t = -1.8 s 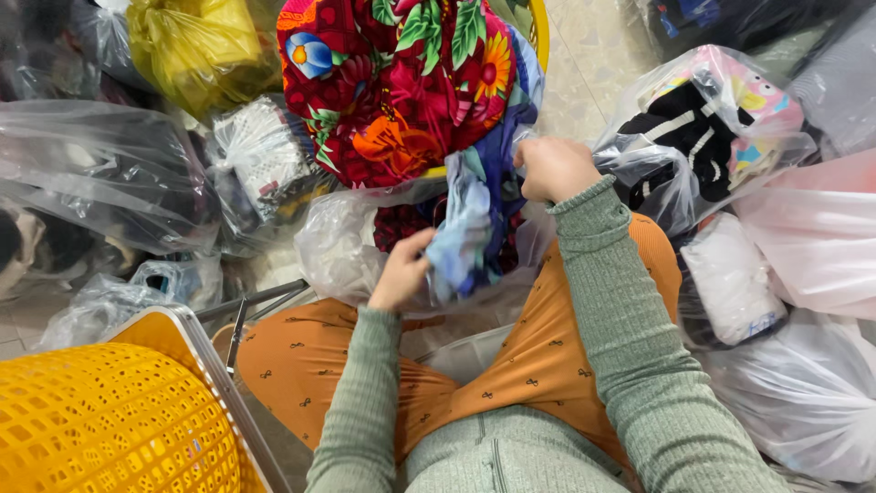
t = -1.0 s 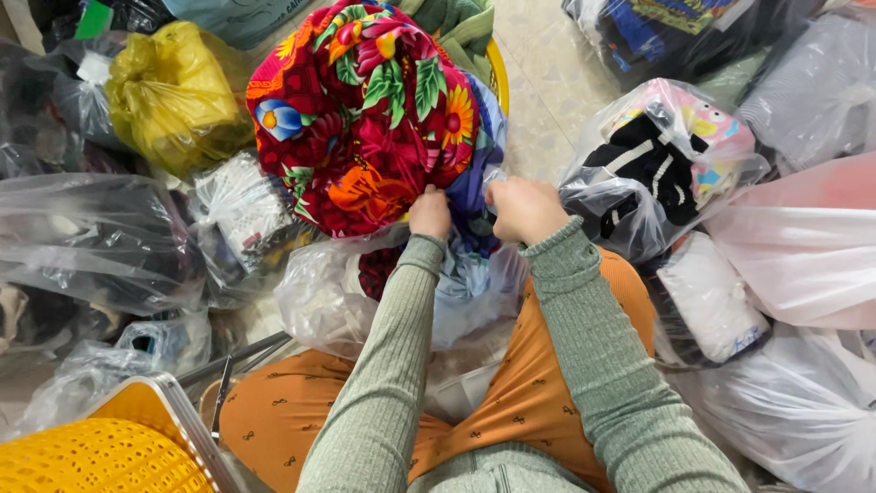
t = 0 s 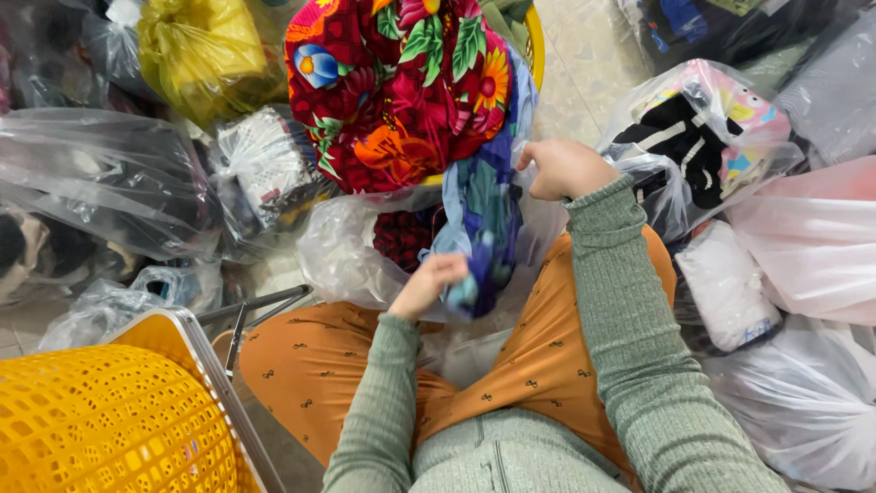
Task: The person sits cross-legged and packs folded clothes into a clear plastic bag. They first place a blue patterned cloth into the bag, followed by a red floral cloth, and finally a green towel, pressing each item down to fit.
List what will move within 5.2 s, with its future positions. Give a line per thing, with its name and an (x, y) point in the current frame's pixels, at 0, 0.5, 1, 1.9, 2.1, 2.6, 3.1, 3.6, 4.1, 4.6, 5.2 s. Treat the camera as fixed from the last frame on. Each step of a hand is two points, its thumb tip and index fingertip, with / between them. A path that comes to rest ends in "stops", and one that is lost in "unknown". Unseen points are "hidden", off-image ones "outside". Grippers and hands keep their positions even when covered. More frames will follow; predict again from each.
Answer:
blue patterned cloth: (486, 212) (497, 176) (484, 185) (494, 183) (487, 189) (476, 220) (493, 203) (480, 205) (483, 245) (485, 219) (486, 201)
red floral cloth: (397, 89) (397, 89) (392, 69) (400, 90) stops
clear plastic bag: (411, 260) (410, 252) (426, 247) (418, 244) (411, 251) (418, 263) (417, 254) (418, 255) (411, 266) (415, 259) (437, 259)
left hand: (469, 270)/(466, 279) (489, 166)/(469, 150) (375, 105)/(371, 108) (471, 171)/(466, 164) (445, 179)/(448, 177) (438, 289)/(437, 289) (491, 180)/(452, 163) (436, 208)/(434, 197) (452, 333)/(481, 322) (501, 174)/(476, 171) (436, 171)/(440, 164)
right hand: (549, 187)/(524, 166) (535, 180)/(516, 162) (539, 178)/(519, 159) (539, 179)/(519, 163) (537, 181)/(520, 163) (535, 189)/(513, 174) stops

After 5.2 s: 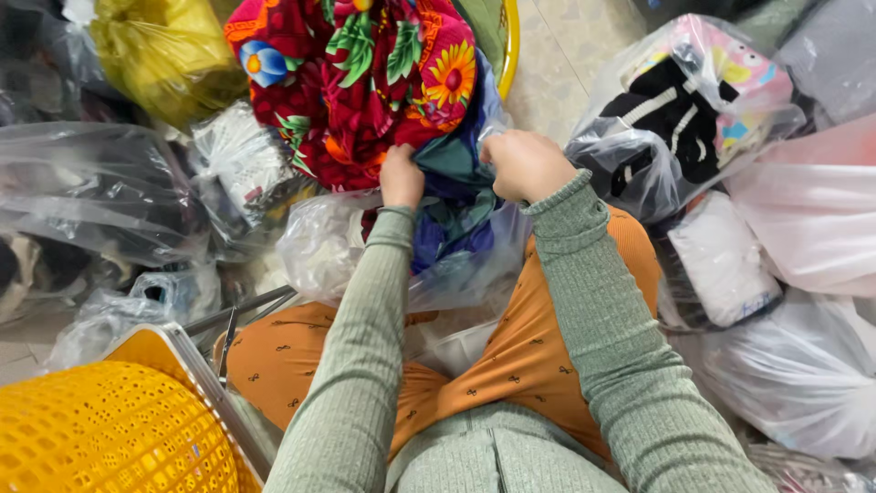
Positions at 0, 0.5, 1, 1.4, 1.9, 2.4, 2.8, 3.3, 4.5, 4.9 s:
blue patterned cloth: (456, 199) (427, 229) (418, 223) (429, 186) (429, 186) (429, 186) (429, 174) (304, 250) (438, 216) (454, 229)
red floral cloth: (356, 85) (356, 85) (356, 85) (346, 86) (344, 63) (325, 87) stops
clear plastic bag: (411, 260) (391, 263) (392, 259) (387, 255) (420, 258) (401, 245) (397, 250) (399, 264) (393, 240) (391, 246)
left hand: (409, 160)/(414, 152) (407, 255)/(417, 252) (432, 240)/(436, 224) (466, 145)/(460, 136) outside (432, 140)/(420, 132) (406, 136)/(414, 143) (357, 219)/(365, 213) (540, 221)/(541, 194) (464, 256)/(459, 241)

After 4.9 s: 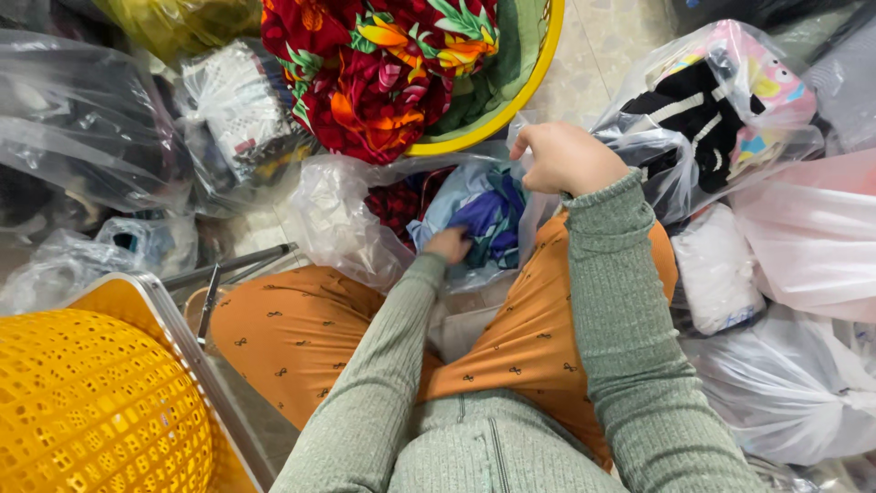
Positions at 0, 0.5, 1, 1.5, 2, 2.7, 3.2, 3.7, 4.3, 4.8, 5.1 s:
blue patterned cloth: (476, 216) (483, 240) (483, 240) (483, 240) (483, 240) (483, 240) (483, 240) (483, 240) hidden hidden hidden
red floral cloth: (376, 68) (376, 68) (392, 4) (393, 71) (401, 91) (399, 62) (397, 105) (410, 105) (416, 116) (408, 126) (416, 134)
clear plastic bag: (411, 226) (422, 226) (434, 230) (419, 243) (421, 248) (429, 242) (422, 249) (420, 245) (422, 249) (431, 255) (419, 250)
left hand: (471, 244)/(466, 228) (458, 172)/(455, 143) (415, 69)/(403, 36) (459, 199)/(445, 194) (476, 228)/(471, 217) (451, 152)/(442, 151) (455, 268)/(448, 257) (449, 187)/(428, 144) (457, 191)/(452, 173) (408, 277)/(399, 263) (374, 227)/(364, 217)
right hand: (538, 179)/(519, 156) (517, 188)/(519, 162) (523, 179)/(527, 153) (526, 175)/(532, 146) (520, 181)/(525, 151) (523, 177)/(529, 151) (523, 178)/(528, 149) (518, 178)/(526, 151) (534, 175)/(537, 151) (525, 175)/(531, 150) (522, 177)/(532, 149)

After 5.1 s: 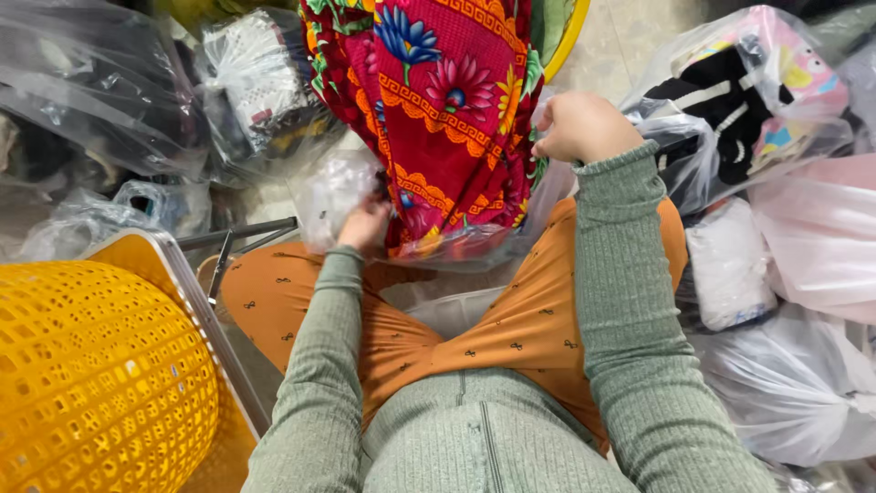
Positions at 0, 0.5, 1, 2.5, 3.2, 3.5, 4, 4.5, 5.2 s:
red floral cloth: (431, 116) (429, 120) (437, 112) (428, 116) (424, 106) (422, 99) (431, 133) (428, 131) (425, 125)
clear plastic bag: (431, 226) (431, 224) (438, 222) (438, 220) (425, 205) (433, 211) (433, 229) (439, 223) (449, 231)
left hand: (385, 208)/(375, 199) (418, 160)/(413, 148) (468, 85)/(446, 47) (393, 258)/(373, 222) (505, 87)/(461, 9) (471, 107)/(445, 69) (462, 260)/(476, 236) (474, 249)/(467, 238) (436, 282)/(428, 246)
right hand: (538, 155)/(548, 128) (534, 155)/(546, 127) (538, 153)/(553, 129) (544, 152)/(560, 131) (540, 148)/(562, 130) (547, 147)/(570, 127) (544, 129)/(548, 106) (527, 148)/(523, 119) (568, 142)/(574, 117)

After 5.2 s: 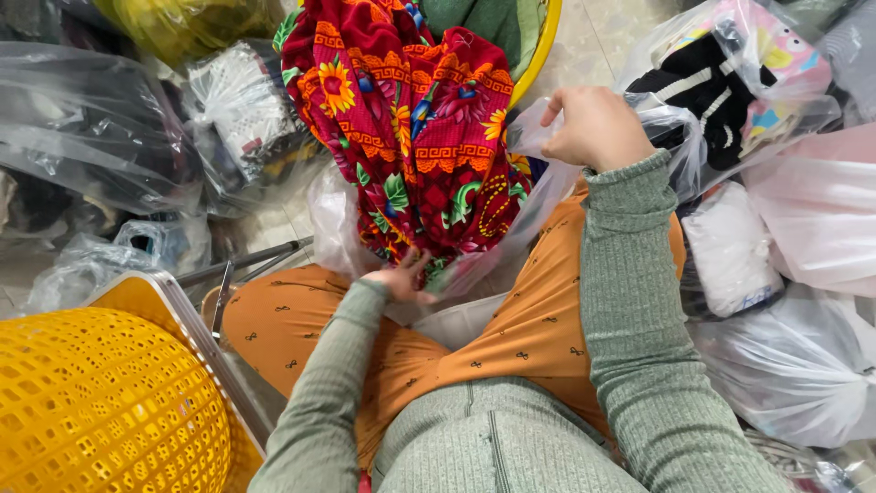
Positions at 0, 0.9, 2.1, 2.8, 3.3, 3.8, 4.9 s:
red floral cloth: (411, 137) (391, 115) (385, 132) (395, 129) (418, 169) (431, 170) (428, 170)
left hand: (433, 293)/(423, 257) (451, 115)/(417, 85) (532, 190)/(527, 170) (393, 117)/(366, 87) (460, 290)/(450, 256) (429, 263)/(429, 259) (430, 119)/(354, 92)
right hand: (549, 149)/(554, 123) (541, 139)/(566, 135) (501, 97)/(506, 91) (532, 89)/(546, 101) (522, 87)/(539, 98) (514, 93)/(523, 101) (532, 92)/(545, 105)

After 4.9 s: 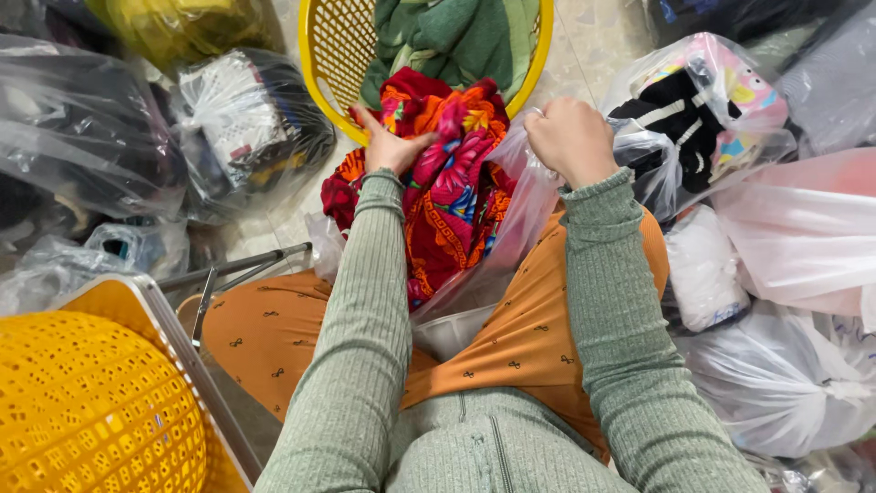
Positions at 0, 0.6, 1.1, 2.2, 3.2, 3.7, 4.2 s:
red floral cloth: (431, 185) (434, 230) (431, 229) (437, 241) (431, 252) (420, 254) (402, 251)
clear plastic bag: (445, 253) (436, 261) (429, 254) (427, 240) (432, 246) (413, 251) (391, 254)
left hand: (430, 135)/(354, 104) (492, 277)/(484, 236) (517, 272)/(504, 263) (464, 244)/(485, 208) (317, 236)/(331, 229) (146, 215)/(169, 193) (220, 270)/(184, 269)
right hand: (536, 115)/(545, 128) (507, 131)/(512, 143) (476, 162)/(482, 160) (470, 165)/(484, 162) (489, 115)/(504, 126) (550, 64)/(545, 98) (462, 152)/(500, 138)

